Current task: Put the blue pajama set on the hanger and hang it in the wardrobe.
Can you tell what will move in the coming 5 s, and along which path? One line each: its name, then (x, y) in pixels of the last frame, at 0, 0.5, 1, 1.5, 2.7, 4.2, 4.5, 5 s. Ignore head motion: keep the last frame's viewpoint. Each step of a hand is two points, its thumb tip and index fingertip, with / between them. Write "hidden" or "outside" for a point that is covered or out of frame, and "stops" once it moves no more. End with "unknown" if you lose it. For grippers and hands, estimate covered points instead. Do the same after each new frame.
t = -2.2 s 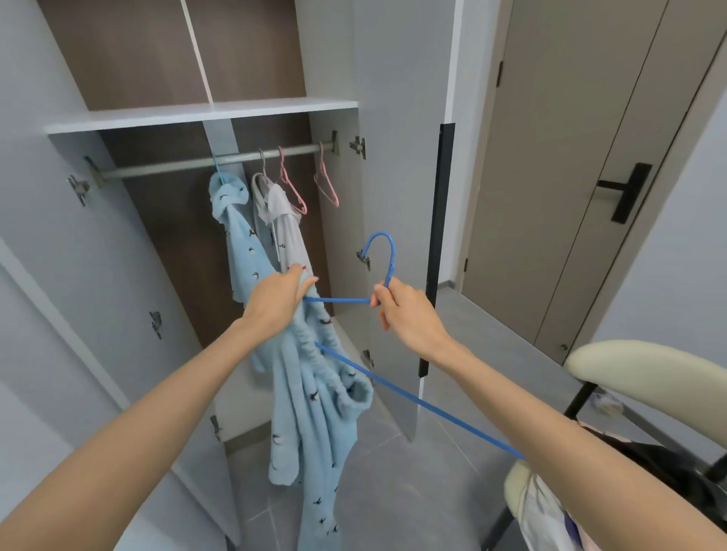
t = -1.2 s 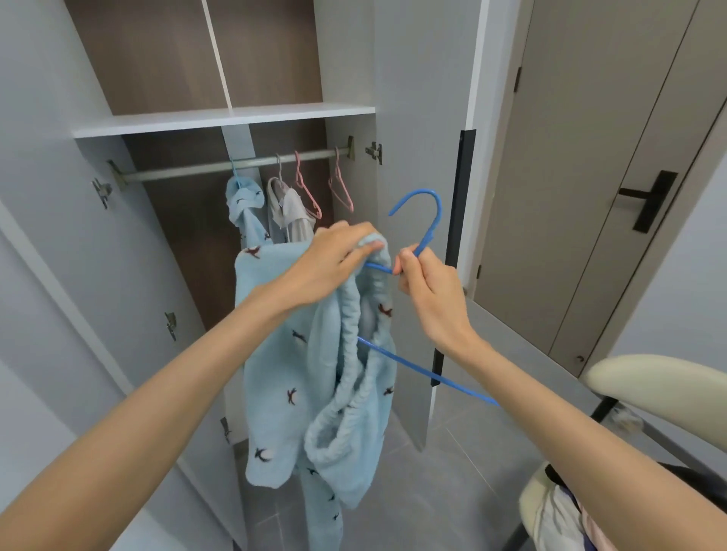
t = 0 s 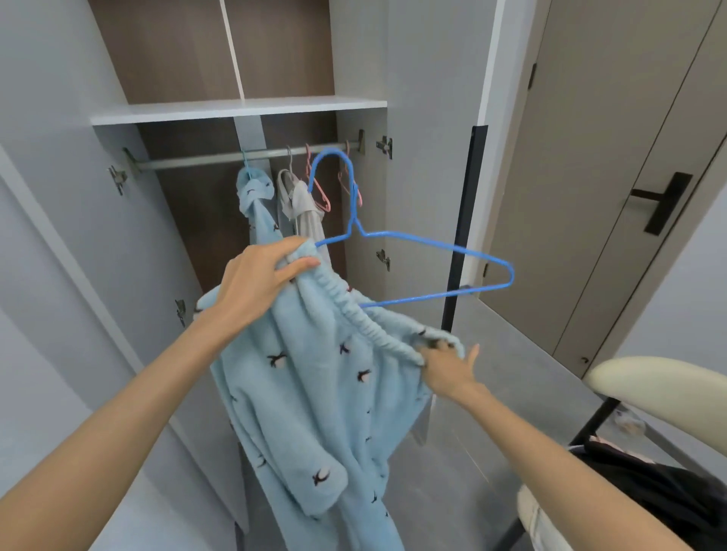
light blue pajama pants: (324, 381) (340, 396) (347, 390) (342, 418) (374, 345) (385, 389) (396, 395) (393, 384)
blue clothes hanger: (358, 256) (346, 321) (355, 274) (359, 293) (426, 245) (428, 297) (433, 289) (419, 280)
left hand: (314, 255)/(312, 241) (310, 315)/(298, 317) (299, 262)/(284, 291) (297, 251)/(282, 279) (271, 218)/(278, 232) (324, 261)/(307, 269) (379, 274)/(354, 292) (370, 266)/(344, 281)
right hand: (425, 363)/(413, 351) (449, 320)/(453, 328) (408, 281)/(419, 253) (371, 295)/(376, 303) (439, 247)/(447, 286) (429, 283)/(421, 299) (438, 270)/(428, 284) (452, 292)/(485, 294)

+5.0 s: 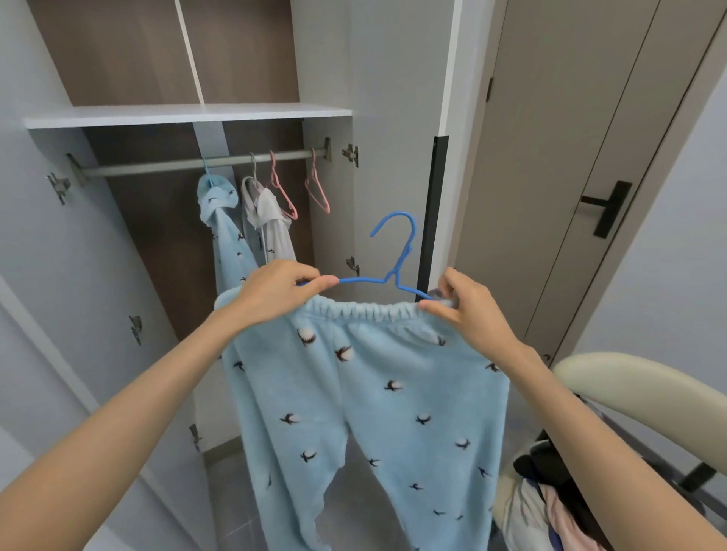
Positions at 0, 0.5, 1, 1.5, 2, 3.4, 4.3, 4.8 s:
light blue pajama pants: (363, 398) (329, 396) (331, 398) (352, 420) (360, 427) (359, 427) (337, 399) (292, 375)
blue clothes hanger: (386, 290) (364, 294) (357, 288) (375, 298) (368, 306) (358, 303) (328, 272) (246, 266)
left hand: (337, 277)/(311, 293) (315, 283)/(271, 305) (309, 279)/(263, 299) (291, 284)/(270, 260) (270, 294)/(255, 310) (271, 295)/(272, 284) (294, 268)/(292, 266) (186, 267)/(176, 251)
right hand: (419, 301)/(451, 302) (415, 315)/(431, 318) (405, 315)/(381, 276) (381, 284)/(394, 312) (377, 293)/(390, 320) (362, 289)/(379, 317) (331, 257)/(331, 278) (239, 261)/(241, 269)

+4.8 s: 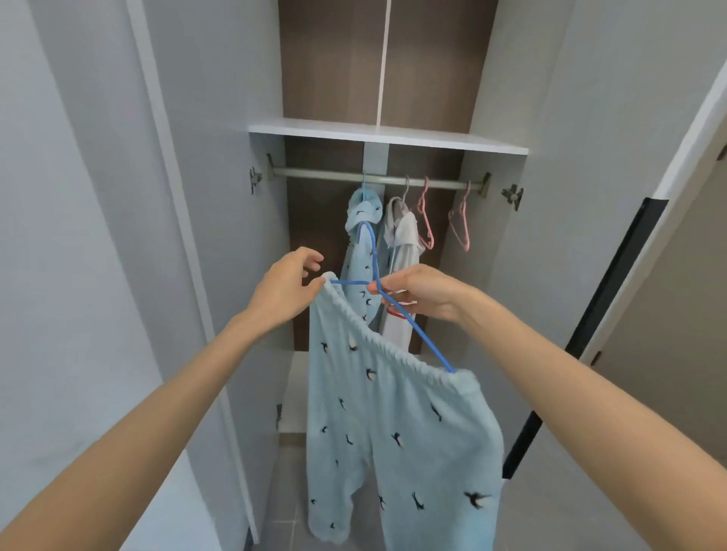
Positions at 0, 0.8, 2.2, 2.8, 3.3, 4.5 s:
light blue pajama pants: (386, 426) (325, 346) (297, 324) (295, 323) (291, 326) (292, 312)
blue clothes hanger: (378, 295) (316, 211) (299, 198) stops
left hand: (324, 277)/(321, 259) (323, 238)/(321, 243) (299, 224)/(300, 224) (304, 235)/(288, 229) (300, 274)/(292, 283) (295, 268)/(295, 266)
right hand: (373, 286)/(371, 294) (322, 202)/(316, 203) (303, 204)/(293, 197) (309, 220)/(305, 216) (311, 297)/(307, 295) (303, 292)/(301, 295)

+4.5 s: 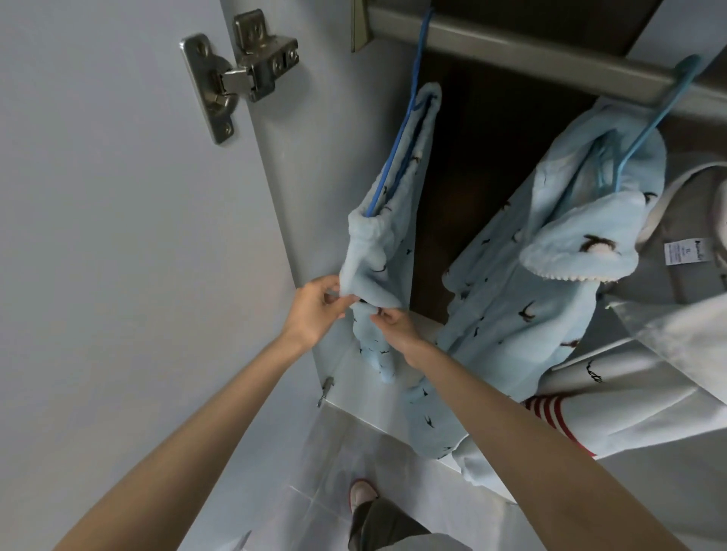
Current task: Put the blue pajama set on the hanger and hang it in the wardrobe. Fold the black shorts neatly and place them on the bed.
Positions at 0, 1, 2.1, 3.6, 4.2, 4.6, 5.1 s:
light blue pajama pants: (383, 256) (397, 273) stops
left hand: (358, 296)/(359, 292) (341, 361)/(340, 338) outside unknown
right hand: (373, 317)/(370, 313) (374, 385)/(386, 364) unknown

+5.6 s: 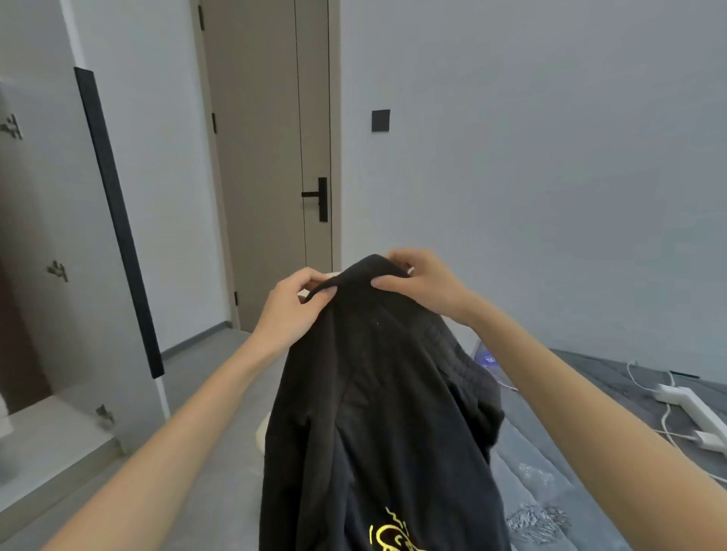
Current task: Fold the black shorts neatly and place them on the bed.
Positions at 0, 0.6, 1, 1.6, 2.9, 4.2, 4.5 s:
black shorts with yellow print: (381, 420) (339, 426) (335, 460) (266, 464) (216, 413) (78, 503) (90, 515)
left hand: (335, 284)/(337, 284) (325, 295)/(334, 315) (278, 352)/(273, 325) (219, 316)/(220, 321) (68, 345)/(47, 354) outside outside
right hand: (373, 277)/(373, 276) (348, 280)/(341, 279) (358, 331)/(353, 326) (334, 428)/(338, 411) (321, 314)/(317, 307) (211, 333)/(214, 327) (199, 344)/(213, 335)

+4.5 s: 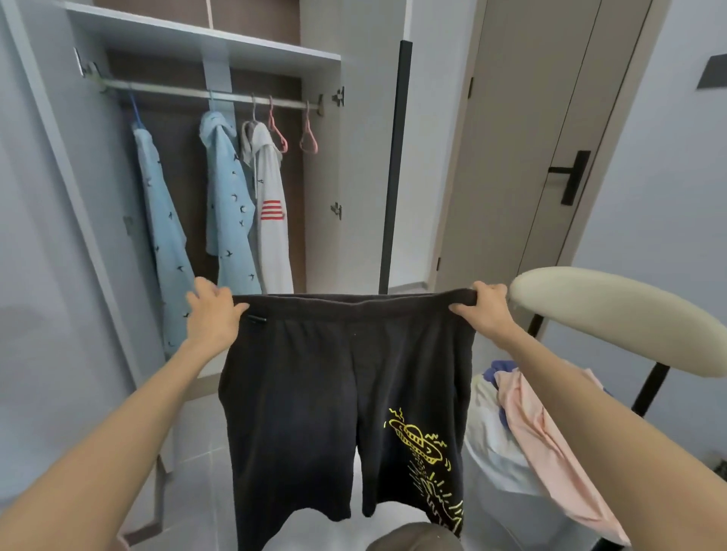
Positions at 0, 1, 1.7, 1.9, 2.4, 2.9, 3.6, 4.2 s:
black shorts with yellow print: (352, 398) (367, 386) (386, 379) (397, 385) (433, 367) (592, 355) outside outside
left hand: (243, 299)/(225, 303) (333, 288)/(330, 293) (392, 256)/(409, 265) (363, 259)/(351, 253) (450, 223)/(441, 216) (590, 199)/(566, 206) outside outside
right hand: (452, 302)/(463, 299) (426, 287)/(421, 292) (392, 286)/(410, 271) (415, 273)/(419, 267) (529, 247)/(533, 242) outside/(726, 216) outside outside

